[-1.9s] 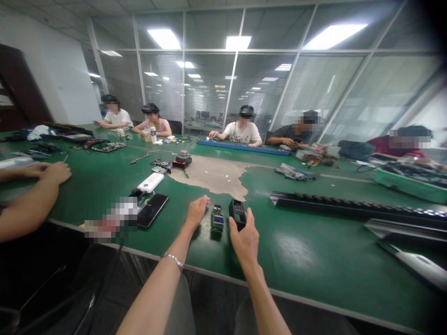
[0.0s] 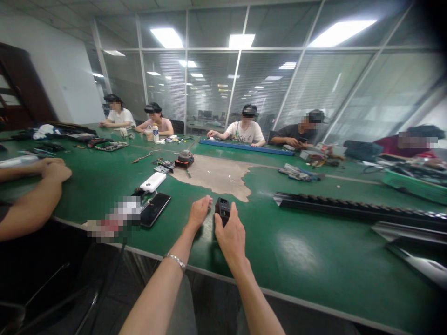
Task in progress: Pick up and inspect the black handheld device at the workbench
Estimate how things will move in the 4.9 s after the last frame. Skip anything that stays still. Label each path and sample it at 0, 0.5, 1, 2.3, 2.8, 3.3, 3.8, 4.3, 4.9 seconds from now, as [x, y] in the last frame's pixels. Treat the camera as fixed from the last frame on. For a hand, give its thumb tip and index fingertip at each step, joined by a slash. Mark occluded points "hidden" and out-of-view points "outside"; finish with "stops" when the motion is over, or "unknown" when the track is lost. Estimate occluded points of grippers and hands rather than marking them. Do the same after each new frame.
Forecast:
black handheld device casing: [223, 211] [219, 218] [220, 218] [236, 222] [237, 215] [222, 210] [219, 218] [218, 216] [221, 208]
right hand: [220, 215]/[234, 203] [214, 225]/[230, 212] [215, 220]/[228, 207] [231, 228]/[249, 214] [235, 221]/[249, 209] [219, 216]/[232, 202] [214, 224]/[228, 210] [213, 220]/[223, 209] [217, 212]/[231, 201]

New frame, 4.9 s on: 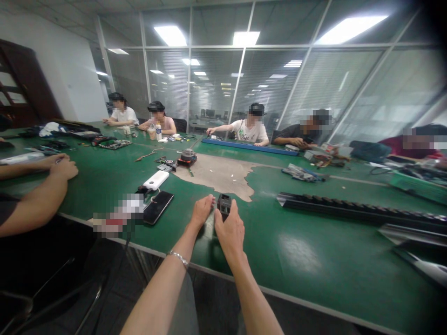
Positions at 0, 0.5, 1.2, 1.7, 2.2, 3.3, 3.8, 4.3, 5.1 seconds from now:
black handheld device casing: [224, 207] [240, 217] [241, 220] [244, 220] [227, 208] [222, 215] [223, 212] [241, 217] [240, 220]
left hand: [211, 196]/[217, 200] [211, 196]/[216, 200] [215, 200]/[218, 203] [214, 206]/[217, 205] [212, 204]/[216, 203] [211, 202]/[215, 203] [210, 199]/[214, 202] [205, 201]/[213, 202] [216, 204]/[217, 213]
right hand: [221, 211]/[235, 200] [234, 221]/[251, 212] [236, 226]/[252, 214] [240, 224]/[253, 214] [223, 213]/[237, 202] [217, 217]/[231, 207] [219, 216]/[233, 206] [237, 222]/[254, 213] [235, 228]/[253, 216]

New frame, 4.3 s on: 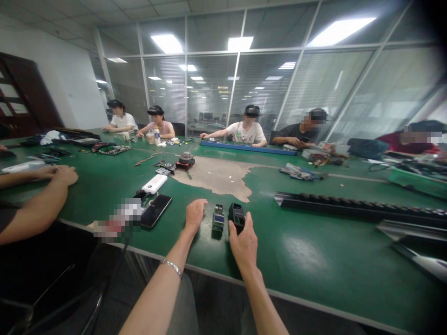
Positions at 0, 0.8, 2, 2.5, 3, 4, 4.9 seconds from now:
black handheld device casing: [237, 218] [236, 221] [219, 212] [218, 219] [218, 218] [241, 217] [236, 223]
left hand: [202, 203]/[210, 204] [212, 206]/[214, 215] [206, 202]/[211, 212] [206, 202]/[211, 211] [205, 201]/[211, 210] [205, 201]/[210, 209] [202, 203]/[209, 204]
right hand: [232, 223]/[250, 213] [231, 228]/[248, 216] [215, 216]/[232, 204] [211, 224]/[229, 211] [213, 221]/[229, 210] [236, 222]/[253, 212] [230, 230]/[248, 217]

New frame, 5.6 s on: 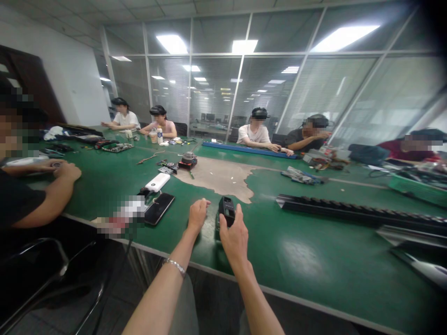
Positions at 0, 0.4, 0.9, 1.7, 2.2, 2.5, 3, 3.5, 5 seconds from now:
black handheld device casing: [227, 211] [223, 213] [224, 219] [226, 220] [224, 219] [224, 218] [223, 216] [241, 208] [241, 218]
left hand: [203, 200]/[211, 203] [205, 199]/[212, 204] [205, 199]/[211, 205] [210, 208]/[213, 208] [209, 207]/[212, 208] [210, 207]/[214, 209] stops
right hand: [223, 215]/[240, 204] [220, 216]/[235, 205] [217, 223]/[234, 210] [221, 223]/[240, 214] [218, 224]/[232, 215] [218, 223]/[235, 215] [218, 218]/[232, 211] [235, 211]/[253, 203] [237, 223]/[253, 214]

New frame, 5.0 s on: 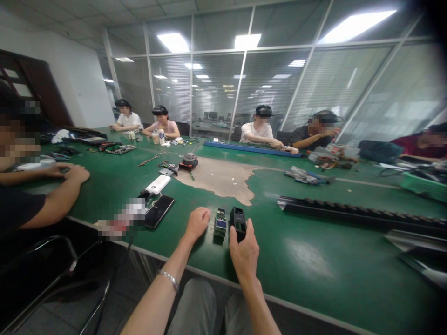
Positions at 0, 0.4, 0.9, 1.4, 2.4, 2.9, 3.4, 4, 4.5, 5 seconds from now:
black handheld device casing: [238, 223] [223, 215] [222, 217] [221, 221] [225, 212] [237, 222] [236, 225] [238, 224] [223, 215] [220, 221]
right hand: [233, 228]/[250, 219] [219, 219]/[235, 209] [217, 223]/[232, 212] [214, 225]/[232, 214] [220, 215]/[237, 206] [233, 226]/[251, 217] [230, 231]/[250, 220] [233, 228]/[254, 219] [219, 220]/[239, 208] [216, 225]/[234, 213]

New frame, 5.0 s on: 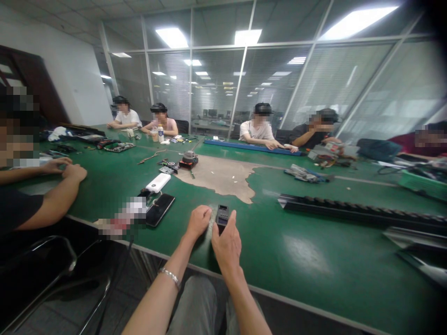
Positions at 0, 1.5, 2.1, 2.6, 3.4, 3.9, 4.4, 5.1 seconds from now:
black handheld device casing: [222, 220] [238, 208] [236, 223] [238, 224] [242, 220] [225, 215] [222, 222] [223, 222]
right hand: [218, 224]/[236, 212] [233, 212]/[255, 202] [232, 227]/[251, 216] [232, 229]/[251, 218] [239, 225]/[260, 215] [221, 218]/[240, 207] [216, 226]/[236, 215] [217, 228]/[239, 218]

